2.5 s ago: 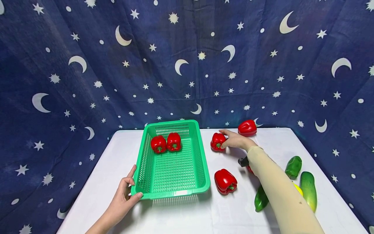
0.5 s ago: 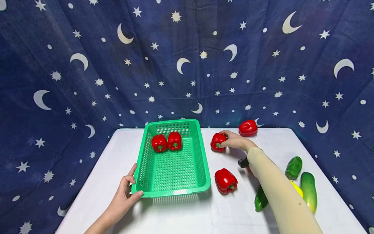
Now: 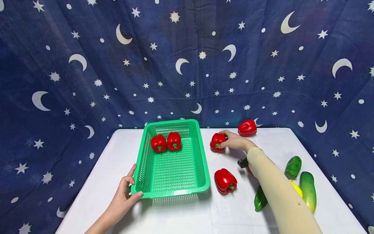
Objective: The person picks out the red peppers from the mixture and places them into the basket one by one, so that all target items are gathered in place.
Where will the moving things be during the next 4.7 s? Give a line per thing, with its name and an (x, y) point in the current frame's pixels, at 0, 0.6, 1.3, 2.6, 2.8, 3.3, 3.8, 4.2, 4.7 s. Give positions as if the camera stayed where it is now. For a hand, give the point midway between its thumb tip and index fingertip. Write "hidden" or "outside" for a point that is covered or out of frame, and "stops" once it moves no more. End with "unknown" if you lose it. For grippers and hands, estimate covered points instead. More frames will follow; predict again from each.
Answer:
red bell pepper: (218, 142) (218, 142) (220, 132) (201, 128) (196, 128) (183, 127) (169, 131) (162, 137) (158, 143)
right hand: (220, 141) (221, 140) (223, 130) (203, 126) (197, 126) (184, 125) (170, 129) (162, 136) (158, 142)

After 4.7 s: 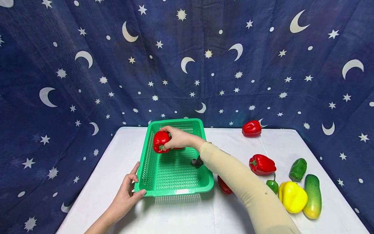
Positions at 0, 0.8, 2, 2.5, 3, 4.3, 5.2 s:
red bell pepper: (162, 142) (163, 155) (163, 159) stops
right hand: (162, 140) (163, 154) (164, 157) (163, 157) (164, 158) (187, 138) (224, 140)

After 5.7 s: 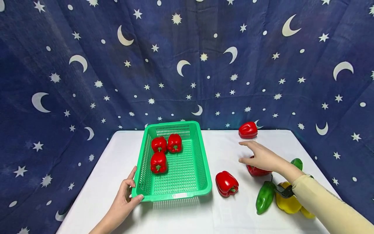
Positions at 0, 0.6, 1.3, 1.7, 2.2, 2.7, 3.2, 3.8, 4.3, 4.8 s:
red bell pepper: (258, 168) (258, 168) (259, 166) (258, 166) (257, 165) (255, 163) (254, 163) (253, 162) (250, 163) (250, 162)
right hand: (241, 152) (255, 160) (262, 163) (262, 164) (260, 164) (257, 162) (257, 161) (259, 161) (253, 162) (253, 161)

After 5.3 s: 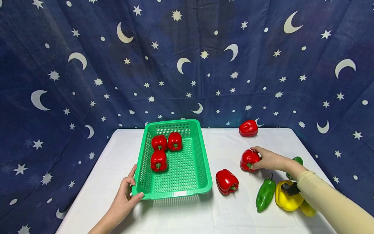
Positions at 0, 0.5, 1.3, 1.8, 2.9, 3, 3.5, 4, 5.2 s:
red bell pepper: (250, 161) (250, 161) (250, 152) (244, 150) (219, 147) (217, 147) (205, 148) (194, 149) (178, 146)
right hand: (253, 159) (253, 160) (252, 150) (246, 148) (221, 145) (218, 145) (206, 146) (194, 146) (179, 143)

